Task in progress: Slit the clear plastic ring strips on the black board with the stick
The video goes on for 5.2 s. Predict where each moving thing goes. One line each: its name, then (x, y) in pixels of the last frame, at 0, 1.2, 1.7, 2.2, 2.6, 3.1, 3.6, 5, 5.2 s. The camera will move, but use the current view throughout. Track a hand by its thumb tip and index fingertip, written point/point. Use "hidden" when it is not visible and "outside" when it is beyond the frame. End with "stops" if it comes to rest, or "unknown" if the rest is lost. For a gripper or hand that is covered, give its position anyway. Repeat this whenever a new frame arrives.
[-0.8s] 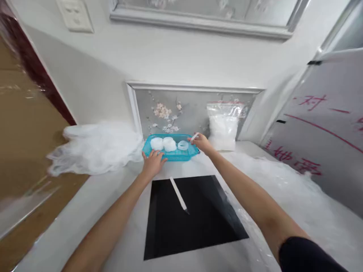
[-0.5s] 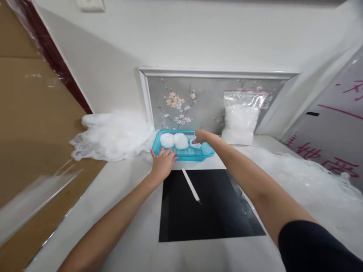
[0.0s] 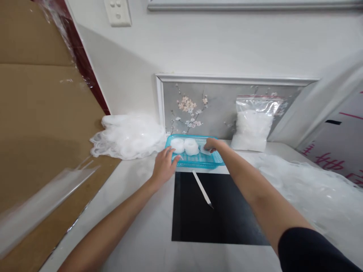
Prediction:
white stick with blade tip: (202, 189) (202, 189) (202, 189) (202, 189) (201, 189) (209, 191) (265, 217) (298, 233) (297, 236)
clear plastic sheet of rings: hidden hidden hidden hidden (124, 146) (113, 123) (165, 138) (213, 183) (209, 191)
small bunch of clear plastic rings: (206, 149) hidden (210, 140) stops
right hand: (205, 150)/(206, 150) (194, 152)/(194, 141) (198, 190)/(194, 170) (217, 216)/(212, 189) (203, 194)/(208, 192) (205, 193)/(211, 196) (248, 207)/(241, 200) (270, 212)/(278, 222) unknown

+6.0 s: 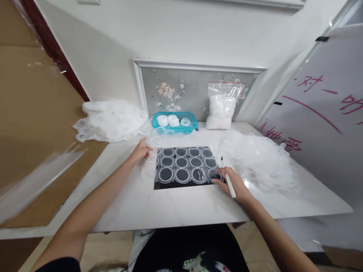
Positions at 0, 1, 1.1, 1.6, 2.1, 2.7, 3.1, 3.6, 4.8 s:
white stick with blade tip: (229, 180) (238, 169) (235, 179) (195, 164) (176, 172) (171, 176) (168, 194) hidden (218, 142)
clear plastic sheet of rings: (181, 159) (187, 161) (187, 164) stops
left hand: (153, 148)/(147, 138) (150, 176)/(151, 177) (152, 182)/(153, 184) (160, 198)/(161, 192) (158, 199)/(160, 193) (157, 201)/(158, 195) (158, 203)/(157, 191) (159, 201)/(159, 192) (174, 206)/(173, 194)
right hand: (215, 178)/(225, 177) (233, 169)/(230, 171) (228, 174)/(227, 176) (183, 165)/(180, 170) (166, 176)/(166, 184) (161, 184)/(158, 185) (162, 190)/(156, 193) unknown

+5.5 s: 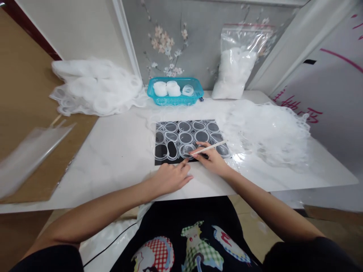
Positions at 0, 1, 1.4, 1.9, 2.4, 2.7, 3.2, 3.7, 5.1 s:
white stick with blade tip: (208, 148) (226, 148) (222, 147) (221, 149) (223, 152) (224, 150) (239, 125) (236, 148) (228, 147)
left hand: (191, 178)/(185, 169) (204, 176)/(199, 165) (204, 174)/(200, 165) (203, 173)/(198, 165) (202, 174)/(199, 164) (203, 174)/(199, 165) (202, 173)/(198, 165) (219, 172)/(217, 161) (158, 161)/(153, 157)
right hand: (194, 154)/(190, 155) (209, 152)/(205, 154) (207, 153)/(203, 154) (207, 154)/(203, 155) (207, 155)/(202, 157) (207, 154)/(203, 156) (225, 130)/(216, 130) (226, 152)/(221, 154) (221, 148)/(216, 153)

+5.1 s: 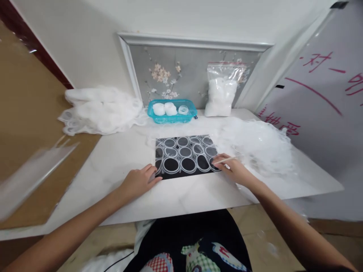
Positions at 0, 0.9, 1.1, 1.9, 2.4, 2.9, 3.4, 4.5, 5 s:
white stick with blade tip: (224, 160) (169, 144) (165, 148) (163, 131) (166, 147) (167, 149) (168, 149) (168, 149) (169, 162)
left hand: (159, 176)/(155, 172) (165, 181)/(159, 175) (165, 183)/(159, 176) (164, 182)/(158, 173) (164, 182)/(158, 174) (164, 182)/(158, 174) (164, 182)/(158, 173) (160, 182)/(157, 172) (159, 181)/(157, 175)
right hand: (218, 162)/(214, 167) (159, 155)/(159, 157) (156, 157)/(156, 159) (156, 140)/(154, 143) (157, 158)/(157, 161) (157, 160)/(156, 162) (157, 160)/(156, 162) (157, 160)/(157, 163) (159, 164)/(155, 167)

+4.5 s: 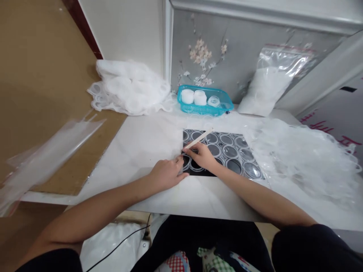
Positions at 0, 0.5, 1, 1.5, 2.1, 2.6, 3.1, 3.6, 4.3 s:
white stick with blade tip: (198, 140) (197, 154) (232, 116) (218, 141) (215, 144) (219, 132) (232, 147) (233, 150) (245, 151)
left hand: (186, 173)/(182, 162) (186, 173)/(182, 166) (188, 167)/(186, 157) (197, 170)/(192, 157) (199, 170)/(193, 158) (202, 172)/(196, 156) (213, 173)/(208, 156) (215, 173)/(210, 156) (230, 174)/(223, 157)
right hand: (184, 149)/(183, 152) (186, 155)/(181, 156) (212, 120)/(208, 122) (200, 149)/(198, 149) (199, 150)/(197, 150) (212, 135)/(206, 134) (216, 153)/(213, 154) (217, 154)/(212, 154) (236, 153)/(231, 154)

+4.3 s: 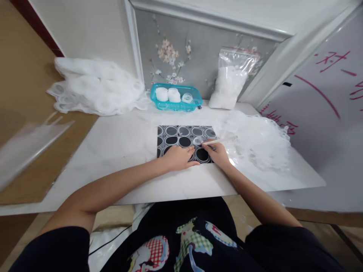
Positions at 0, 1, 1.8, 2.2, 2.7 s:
white stick with blade tip: (212, 142) (233, 136) (224, 141) (249, 114) (230, 148)
left hand: (199, 163)/(194, 150) (207, 161)/(201, 149) (216, 160)/(211, 148) (219, 167)/(209, 150) (167, 158)/(155, 158)
right hand: (204, 145)/(201, 147) (220, 136)/(216, 137) (216, 144)/(213, 144) (238, 119)/(233, 119) (221, 146)/(217, 149)

